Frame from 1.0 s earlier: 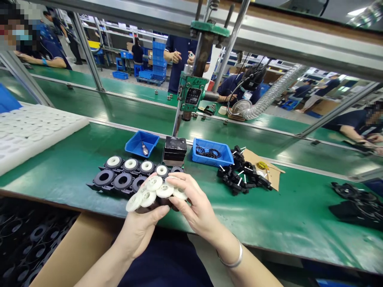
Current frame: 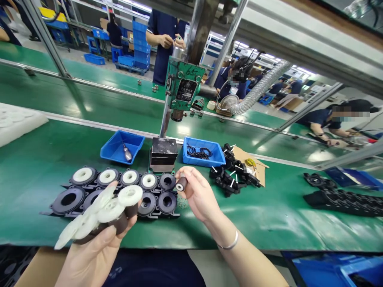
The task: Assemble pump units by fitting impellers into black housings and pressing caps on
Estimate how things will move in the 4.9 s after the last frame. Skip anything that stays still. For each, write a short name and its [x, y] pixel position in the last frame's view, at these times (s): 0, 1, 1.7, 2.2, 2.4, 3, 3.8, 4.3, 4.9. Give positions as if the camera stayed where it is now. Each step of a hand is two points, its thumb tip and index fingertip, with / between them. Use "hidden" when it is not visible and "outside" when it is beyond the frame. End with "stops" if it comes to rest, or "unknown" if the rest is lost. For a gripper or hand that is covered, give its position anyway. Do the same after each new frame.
bunch of white and brown impellers: [102, 217] [32, 183] [34, 184] [30, 188] stops
white impeller with brown magnet: [182, 183] [203, 194] [186, 188] [158, 201] [151, 209] [153, 223] [163, 212] [139, 239] [107, 240]
left hand: [114, 214]/[108, 187] [50, 180]/[37, 165] [54, 188]/[5, 180] [87, 232]/[82, 209] [136, 232]/[146, 213] [135, 238]/[148, 219] [118, 244]/[123, 225] [138, 226]/[141, 222] [111, 229]/[105, 225]
right hand: [185, 170]/[181, 172] [202, 179]/[193, 179] [187, 177]/[180, 177] [167, 192]/[155, 183] [160, 200]/[147, 188] [158, 232]/[150, 214] [170, 203]/[154, 209] [152, 216]/[136, 240] [122, 227]/[110, 237]

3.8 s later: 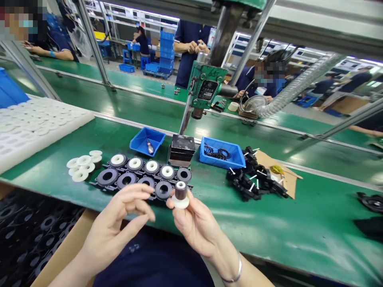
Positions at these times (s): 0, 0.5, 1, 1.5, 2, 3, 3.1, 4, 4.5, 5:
bunch of white and brown impellers: [84, 166] [84, 166] [84, 166] [84, 166] [84, 166] [84, 166] [85, 160] [81, 178] [121, 201] [128, 202]
white impeller with brown magnet: [181, 195] [161, 211] [139, 206] [138, 198] [131, 199] [189, 170] [186, 171] [184, 173] stops
white impeller with brown magnet: hidden hidden hidden hidden hidden hidden hidden hidden [142, 190] [152, 184]
left hand: [144, 212]/[149, 197] [159, 202]/[162, 200] [139, 201]/[135, 197] [109, 202]/[106, 211] [94, 214]/[100, 199] [91, 167]/[59, 149] [95, 167]/[67, 148] [61, 170]/[86, 162] [111, 187]/[127, 175] [115, 190]/[131, 178]
right hand: [186, 189]/[172, 193] [171, 197]/[156, 214] [148, 200]/[138, 207] [147, 194]/[135, 204] [139, 193]/[128, 207] [188, 173]/[188, 165] [185, 177]/[183, 168] [166, 183]/[158, 174] [143, 177]/[136, 177] [159, 175]/[153, 169]

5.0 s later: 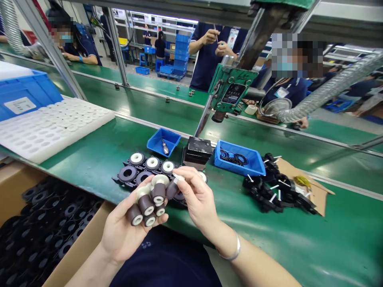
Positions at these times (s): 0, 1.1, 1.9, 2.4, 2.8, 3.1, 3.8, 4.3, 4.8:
bunch of white and brown impellers: [148, 202] [159, 220] [158, 220] [149, 212] [147, 216] [146, 219] [131, 214] [128, 208] [119, 208]
white impeller with brown magnet: [174, 187] [206, 193] [198, 194] stops
white impeller with brown magnet: hidden hidden [178, 210] [190, 187] [182, 188] [179, 188] [174, 189] [174, 189] hidden
white impeller with brown magnet: hidden hidden hidden hidden hidden [161, 209] [166, 182] [153, 183] hidden
left hand: [136, 188]/[150, 178] [147, 205]/[158, 194] [165, 217]/[164, 193] [147, 199]/[158, 187] [146, 206]/[156, 186] [153, 217]/[157, 184] [142, 206]/[151, 191] [140, 212]/[142, 184] [132, 215]/[141, 186]
right hand: [180, 178]/[173, 172] [210, 194]/[203, 183] [180, 218]/[174, 201] [191, 186]/[194, 187] [183, 196]/[181, 191] [167, 208]/[162, 197] [165, 183]/[171, 183] [155, 193]/[150, 184] [136, 199]/[141, 195]

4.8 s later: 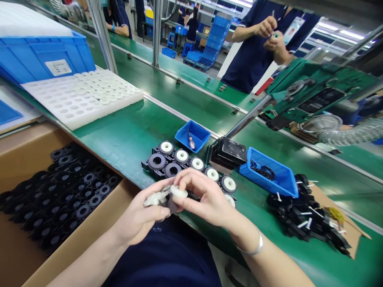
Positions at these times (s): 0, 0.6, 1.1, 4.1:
bunch of white and brown impellers: [157, 200] [141, 194] [139, 190] hidden
white impeller with brown magnet: [177, 197] [176, 167] hidden [173, 175]
white impeller with brown magnet: hidden hidden [157, 187] [157, 164]
left hand: [170, 211]/[176, 181] [146, 197]/[152, 166] [149, 194]/[150, 160] [115, 109]/[102, 86]
right hand: [179, 198]/[183, 194] [175, 171]/[175, 166] [155, 183]/[155, 184] [235, 189]/[235, 174]

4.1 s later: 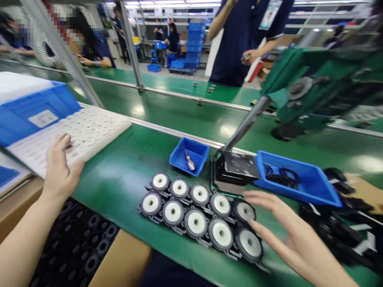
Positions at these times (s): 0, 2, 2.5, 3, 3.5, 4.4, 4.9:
white impeller with brown magnet: [250, 243] outside outside outside outside outside [261, 250]
round black pump housing: [250, 245] outside outside outside outside outside [262, 254]
black pump cap with white shaft: hidden outside outside outside outside [374, 280] [309, 245]
left hand: [89, 158]/[72, 136] outside outside/[312, 274] outside/[295, 257] outside/[303, 266] outside/[316, 283] [257, 257]/[274, 246]
right hand: [252, 225]/[247, 203] outside outside outside outside outside/[363, 260] [317, 246]/[313, 228]

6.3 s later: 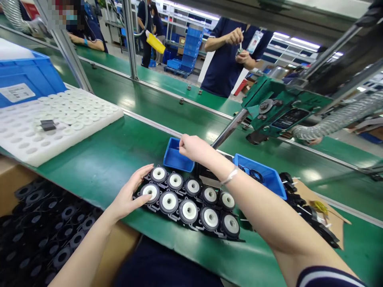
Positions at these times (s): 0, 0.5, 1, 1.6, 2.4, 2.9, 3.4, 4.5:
metal hand tool with thin tip: hidden [173, 158] [173, 158] [184, 158] [218, 182] [219, 182] [221, 183] hidden
left hand: [152, 192]/[152, 167] [153, 195]/[153, 167] [153, 197]/[152, 167] [153, 196]/[153, 167] [159, 177]/[163, 168] [161, 175]/[161, 166] [159, 177]/[162, 167] [143, 163]/[147, 157]
right hand: [181, 148]/[181, 147] [164, 159]/[168, 162] [165, 151]/[172, 156] [173, 150]/[179, 154] [204, 172]/[210, 179] unknown

